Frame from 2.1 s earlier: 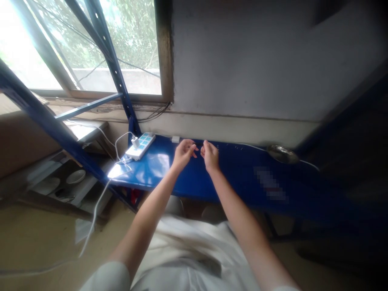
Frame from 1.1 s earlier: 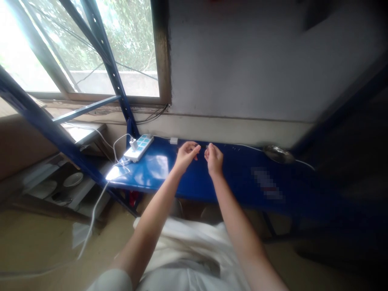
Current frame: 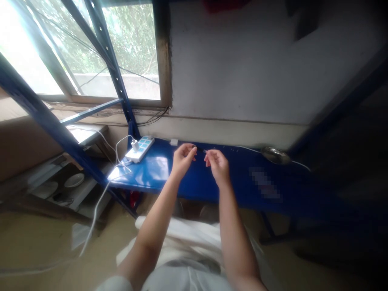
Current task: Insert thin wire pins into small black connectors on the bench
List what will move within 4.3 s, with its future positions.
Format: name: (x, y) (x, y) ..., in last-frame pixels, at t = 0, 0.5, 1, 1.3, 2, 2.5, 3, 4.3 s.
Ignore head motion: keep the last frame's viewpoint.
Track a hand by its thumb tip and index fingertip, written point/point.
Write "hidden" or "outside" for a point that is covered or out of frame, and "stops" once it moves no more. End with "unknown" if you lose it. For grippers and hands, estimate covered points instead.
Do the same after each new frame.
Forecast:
small black connector: (198, 151) (202, 153) (204, 152) (203, 152) (210, 159) stops
thin silver wire pin: (205, 150) (201, 148) (207, 149) (209, 153) (213, 159) (212, 159) (212, 159) hidden
left hand: (197, 149)/(195, 148) (202, 151)/(198, 153) (203, 152)/(201, 155) (201, 152)/(201, 153) (183, 165)/(184, 167) (184, 166)/(185, 169) (183, 167)/(185, 170) (179, 152)/(181, 146)
right hand: (208, 153)/(207, 155) (208, 152)/(206, 153) (202, 156)/(202, 158) (202, 155)/(203, 157) (210, 162)/(211, 164) stops

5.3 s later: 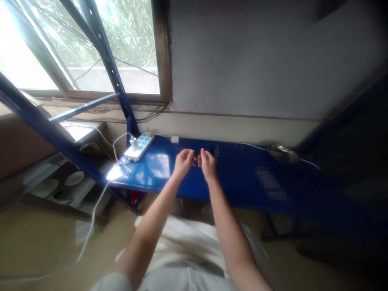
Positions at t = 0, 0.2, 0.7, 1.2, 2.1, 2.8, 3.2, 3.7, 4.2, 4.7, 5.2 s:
small black connector: (195, 158) (196, 157) (196, 155) (196, 153) (200, 145) (212, 161) (211, 163) (210, 164) (210, 162) (205, 150) (200, 147)
thin silver wire pin: hidden hidden hidden hidden (212, 143) (217, 162) (216, 163) (215, 166) (215, 165) (213, 152) (205, 150)
left hand: (194, 151)/(194, 154) (193, 152)/(193, 154) (188, 152)/(188, 161) (193, 154)/(194, 151) (196, 144)/(193, 145) (212, 162)/(211, 161) (210, 164)/(209, 163) (209, 165)/(207, 161) (208, 165)/(210, 161) (201, 151)/(200, 150) (196, 148)/(195, 148)
right hand: (202, 149)/(200, 159) (200, 150)/(199, 160) (197, 151)/(198, 163) (201, 149)/(201, 161) (210, 148)/(211, 150) (217, 164)/(218, 164) (216, 165)/(216, 165) (215, 166)/(216, 166) (216, 166)/(216, 166) (212, 158)/(212, 158) (204, 155)/(205, 156)

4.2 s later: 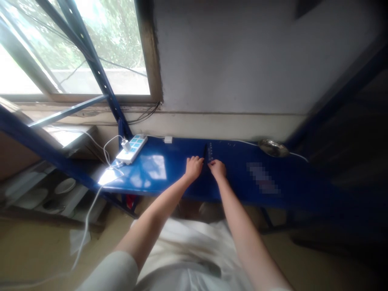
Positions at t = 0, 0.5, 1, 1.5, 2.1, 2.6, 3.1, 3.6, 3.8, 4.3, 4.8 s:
small black connector: (203, 161) (197, 149) (191, 147) (190, 147) (192, 151) (191, 153) (175, 150) (170, 153) stops
thin silver wire pin: (209, 163) (206, 150) (197, 149) (196, 151) (194, 153) (191, 155) (176, 149) hidden hidden hidden (169, 156)
left hand: (202, 163)/(204, 160) (194, 150)/(193, 149) (188, 147)/(187, 147) (187, 147)/(187, 147) (192, 151)/(192, 149) (193, 155)/(191, 156) (178, 152)/(177, 153) (171, 155)/(170, 155) (170, 156)/(169, 156) (173, 157)/(170, 154) (199, 167)/(206, 154)
right hand: (209, 164)/(210, 165) (205, 156)/(205, 157) (197, 154)/(198, 155) (196, 156)/(196, 156) (192, 155)/(194, 157) (191, 156)/(193, 158) (194, 158)/(192, 156) (196, 158)/(194, 156) (198, 157)/(196, 155) (214, 155)/(212, 153) (212, 164)/(212, 161)

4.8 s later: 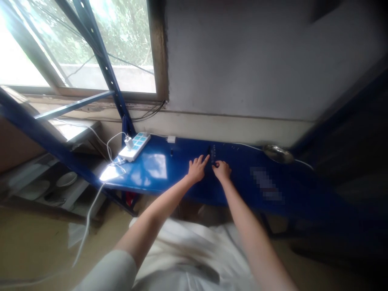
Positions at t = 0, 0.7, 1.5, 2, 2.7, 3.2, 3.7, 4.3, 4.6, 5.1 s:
small black connector: hidden (201, 160) (197, 157) (199, 160) (189, 148) hidden hidden hidden hidden hidden
thin silver wire pin: hidden (212, 161) (200, 159) (200, 162) (191, 153) (176, 154) stops
left hand: (201, 169)/(209, 155) (199, 161)/(199, 160) (193, 157)/(195, 153) (196, 160)/(198, 157) (187, 149)/(189, 149) (176, 149)/(178, 149) stops
right hand: (214, 166)/(215, 163) (212, 163)/(213, 162) (201, 162)/(201, 164) (200, 163)/(200, 164) (202, 163)/(201, 161) (204, 166)/(201, 163) stops

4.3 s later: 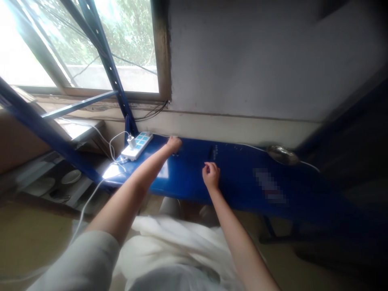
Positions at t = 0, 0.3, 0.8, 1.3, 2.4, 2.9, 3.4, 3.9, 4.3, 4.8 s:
small black connector: hidden hidden hidden hidden (209, 156) (204, 156) (202, 156) (198, 155) (202, 158) (202, 160)
thin silver wire pin: hidden hidden hidden hidden (215, 160) (213, 159) (207, 159) (201, 159) (203, 161) (203, 162)
left hand: (178, 150)/(179, 148) (178, 149)/(179, 148) (178, 151)/(180, 149) (199, 158)/(206, 151) (205, 156)/(207, 157) (202, 156)/(201, 157) (199, 156)/(198, 156) (195, 155)/(196, 155) (196, 164)/(202, 154) (200, 159)/(200, 157)
right hand: (207, 167)/(204, 165) (207, 167)/(204, 164) (207, 167)/(205, 164) (208, 167)/(205, 164) (215, 164)/(215, 162) (213, 160)/(214, 160) (209, 162)/(208, 163) (203, 163)/(202, 165) stops

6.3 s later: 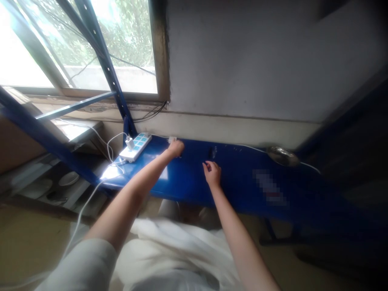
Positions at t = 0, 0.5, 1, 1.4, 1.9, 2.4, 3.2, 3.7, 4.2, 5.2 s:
small black connector: hidden hidden hidden (210, 153) (210, 154) (208, 154) (194, 164) (192, 155) (193, 154) (197, 151)
thin silver wire pin: hidden hidden hidden hidden (215, 156) (215, 156) (213, 157) (201, 152) (202, 153) (197, 147)
right hand: (204, 164)/(205, 163) (205, 163)/(205, 163) (206, 163)/(206, 163) (207, 164)/(207, 163) (210, 164)/(209, 163) (213, 165)/(213, 160) (207, 162)/(208, 159) (208, 154)/(208, 155) (208, 154)/(208, 156) (196, 155)/(196, 154)

